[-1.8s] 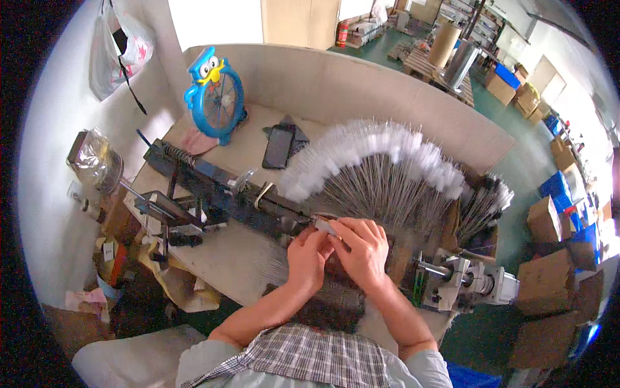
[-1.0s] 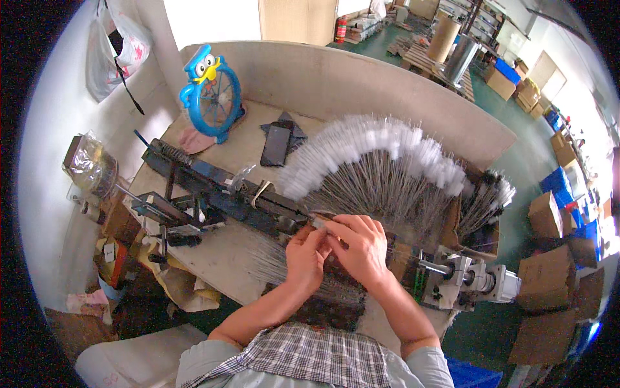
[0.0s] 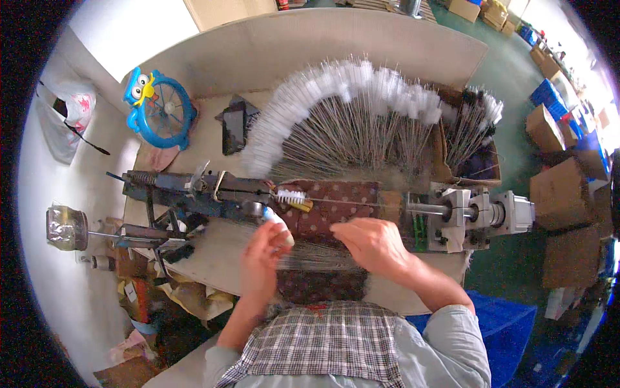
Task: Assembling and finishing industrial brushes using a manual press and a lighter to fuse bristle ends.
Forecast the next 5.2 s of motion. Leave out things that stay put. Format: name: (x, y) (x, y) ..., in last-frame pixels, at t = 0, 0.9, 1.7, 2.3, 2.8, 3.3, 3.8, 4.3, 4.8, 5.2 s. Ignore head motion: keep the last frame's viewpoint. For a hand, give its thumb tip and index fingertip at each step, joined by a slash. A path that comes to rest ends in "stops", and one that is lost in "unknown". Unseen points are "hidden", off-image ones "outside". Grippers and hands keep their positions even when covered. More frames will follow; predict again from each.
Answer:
white lever handle: (279, 228) (279, 228) (279, 228) (279, 228) (228, 224) (285, 230) (272, 222) (275, 227) stops
small brass bristle clip: (301, 206) (301, 206) (301, 206) (301, 206) (301, 206) (301, 206) (301, 206) (301, 206) (301, 206) (306, 226)
twisted wire brush with white bristles: (310, 199) (310, 199) (353, 231) hidden hidden hidden hidden hidden hidden hidden
twisted wire brush with white bristles: hidden hidden (408, 164) (354, 208) (328, 200) (333, 204) (319, 200) stops
left hand: (258, 234)/(268, 222) (234, 249)/(241, 244) (342, 257)/(348, 255) (332, 199)/(333, 189) (248, 228)/(262, 232) (292, 222)/(285, 227) (299, 228)/(289, 223) (207, 234)/(211, 235) (193, 233)/(206, 236) (198, 237)/(205, 238)
right hand: (345, 239)/(339, 229) (382, 256)/(372, 247) (444, 200)/(439, 189) (379, 213)/(378, 208) (278, 201)/(285, 199) (284, 202)/(286, 194) (316, 238)/(298, 217) (321, 239)/(304, 215) (327, 232)/(321, 219) (323, 230)/(325, 219)

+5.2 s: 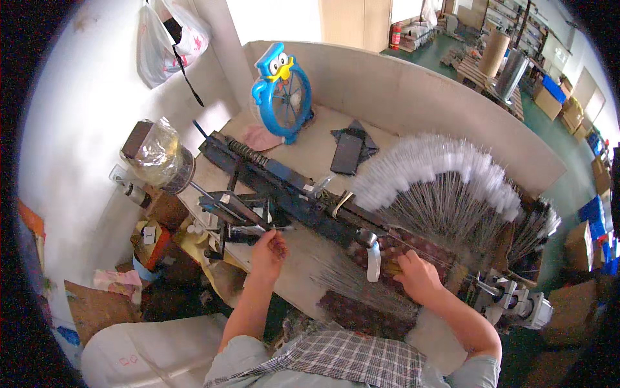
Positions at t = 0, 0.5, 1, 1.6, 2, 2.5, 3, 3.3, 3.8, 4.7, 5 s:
small brass bristle clip: (392, 267) (423, 247) (435, 264) (397, 237) hidden hidden hidden hidden hidden hidden (385, 247)
twisted wire brush with white bristles: (421, 252) (421, 252) (421, 252) (421, 252) (399, 240) (399, 237) (397, 237) (403, 242) (403, 242) (409, 246) (426, 252)
tuft of white bristles: (278, 230) (419, 249) (434, 258) (404, 240) (401, 238) (401, 235) (398, 237) (405, 242) (406, 242) (411, 245) (419, 247)
left hand: (272, 231)/(277, 235) (403, 254)/(408, 258) (419, 262)/(422, 261) (394, 243)/(399, 249) (379, 234)/(397, 243) (385, 241)/(389, 242) (394, 243)/(393, 247) (392, 243)/(391, 245) (393, 244)/(394, 243) (372, 237)/(394, 240) (372, 261)/(375, 249)
right hand: (397, 275)/(402, 267) (433, 255)/(431, 243) (442, 267)/(441, 257) (407, 242)/(410, 236) (404, 244)/(405, 236) (400, 250)/(400, 237) (403, 255)/(403, 240) (406, 254)/(409, 240) (402, 252)/(404, 234) (417, 261)/(419, 255) (415, 291)/(415, 283)

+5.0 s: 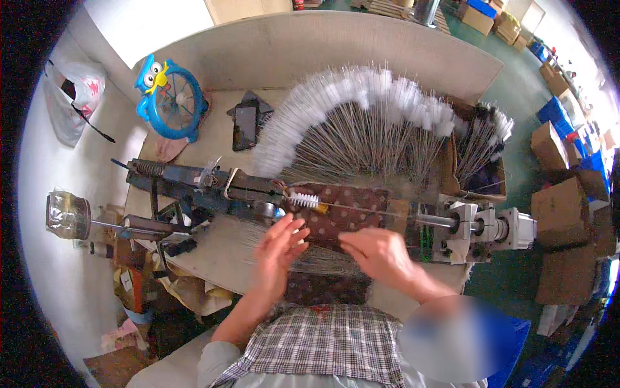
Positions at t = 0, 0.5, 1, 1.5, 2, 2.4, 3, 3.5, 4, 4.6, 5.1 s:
white lever handle: (288, 223) (288, 223) (288, 223) (288, 223) (288, 223) (288, 223) (217, 219) (288, 230) (281, 226) (288, 229) (288, 229)
twisted wire brush with white bristles: hidden hidden hidden (383, 251) (406, 164) (343, 206) (351, 209) (346, 207) stops
tuft of white bristles: (304, 200) (304, 200) (304, 200) (304, 200) (322, 211) hidden hidden hidden hidden hidden hidden
left hand: (285, 231)/(291, 217) (147, 261)/(158, 261) (243, 242)/(253, 238) (230, 234)/(256, 250) (376, 219)/(377, 210) (320, 173)/(318, 166) (226, 220)/(244, 228) (296, 227)/(293, 229) (301, 233)/(292, 231) (235, 242)/(233, 237) (202, 231)/(213, 231)
right hand: (349, 249)/(346, 240) (360, 258)/(365, 255) (377, 258)/(373, 253) (418, 255)/(414, 246) (421, 206)/(416, 189) (387, 218)/(388, 212) (290, 204)/(294, 200) (307, 219)/(300, 212) (315, 169)/(318, 164) (324, 167)/(328, 167) (326, 211)/(328, 198)

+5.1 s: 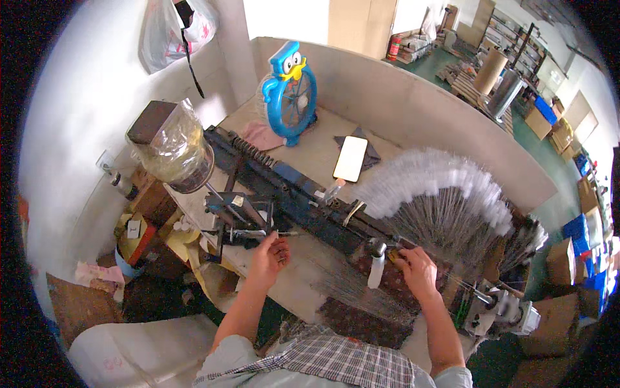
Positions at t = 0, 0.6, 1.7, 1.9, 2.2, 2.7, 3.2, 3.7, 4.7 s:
small brass bristle clip: (395, 258) (405, 280) (407, 246) (409, 256) (403, 256) hidden hidden hidden (402, 260)
twisted wire brush with white bristles: (434, 265) (434, 265) (434, 265) (434, 265) (405, 250) (408, 249) (412, 251) (414, 250) (447, 262)
tuft of white bristles: (285, 234) (283, 239) (418, 246) (418, 247) (427, 248) (424, 248) (424, 251) (423, 250) (443, 257)
left hand: (275, 235)/(282, 240) (273, 240)/(277, 242) (398, 252)/(401, 259) (394, 252)/(400, 262) (379, 246)/(393, 248) (401, 254)/(401, 251) (394, 254)/(398, 255) (398, 256)/(399, 250) (376, 269)/(380, 259)
right hand: (399, 264)/(404, 253) (413, 286)/(410, 275) (412, 251)/(414, 245) (414, 254)/(411, 248) (401, 258)/(408, 245) (417, 265)/(419, 255) (408, 263)/(415, 248) (411, 266)/(417, 254) (409, 309)/(409, 305)

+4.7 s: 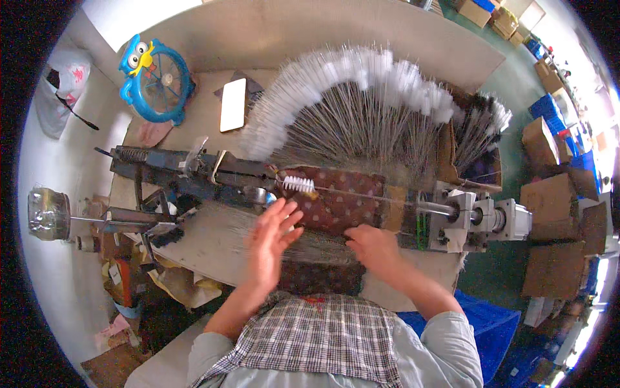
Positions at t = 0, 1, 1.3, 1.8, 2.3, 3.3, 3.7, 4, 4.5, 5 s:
white lever handle: hidden (294, 219) (241, 206) (223, 210) (223, 210) (276, 216) (280, 214) (277, 210) (272, 215) (272, 215)
twisted wire brush with white bristles: (316, 187) (316, 187) (316, 187) (317, 206) (316, 197) hidden hidden hidden hidden hidden
twisted wire brush with white bristles: hidden hidden hidden (426, 142) (362, 153) (350, 192) (338, 193) stops
tuft of white bristles: (298, 184) (298, 184) (298, 184) (313, 210) (312, 197) hidden hidden hidden hidden hidden
left hand: (272, 217)/(282, 201) (241, 226)/(247, 217) (228, 186)/(248, 196) (371, 226)/(368, 216) (358, 190)/(356, 189) (291, 209)/(276, 222) (289, 205)/(287, 206) (283, 219)/(272, 213) (180, 227)/(188, 227) (184, 221)/(190, 222)
right hand: (350, 243)/(350, 238) (377, 239)/(373, 232) (376, 249)/(367, 236) (457, 194)/(452, 182) (407, 191)/(406, 184) (283, 186)/(287, 181) (531, 318)/(471, 328) unknown

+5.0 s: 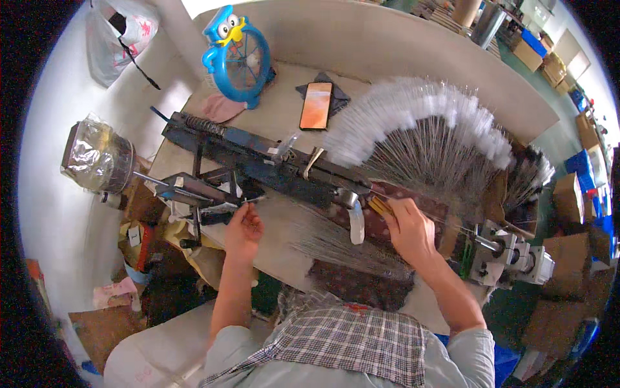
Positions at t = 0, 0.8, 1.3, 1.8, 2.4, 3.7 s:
small brass bristle clip: (381, 207) (426, 215) (388, 189) hidden hidden hidden
twisted wire brush with white bristles: (421, 213) (421, 213) (421, 213) (380, 196) (386, 197) (387, 196)
tuft of white bristles: (252, 201) (406, 209) (384, 193) (380, 195) (387, 196) (387, 195)
left hand: (243, 204)/(249, 206) (399, 211)/(403, 213) (377, 199)/(383, 207) (354, 193)/(371, 194) (375, 202)/(377, 195) (373, 200)/(376, 203)
right hand: (387, 217)/(390, 210) (432, 219)/(432, 208) (395, 195)/(395, 188) (381, 205)/(387, 188) (394, 212)/(395, 198) (394, 211)/(396, 195)

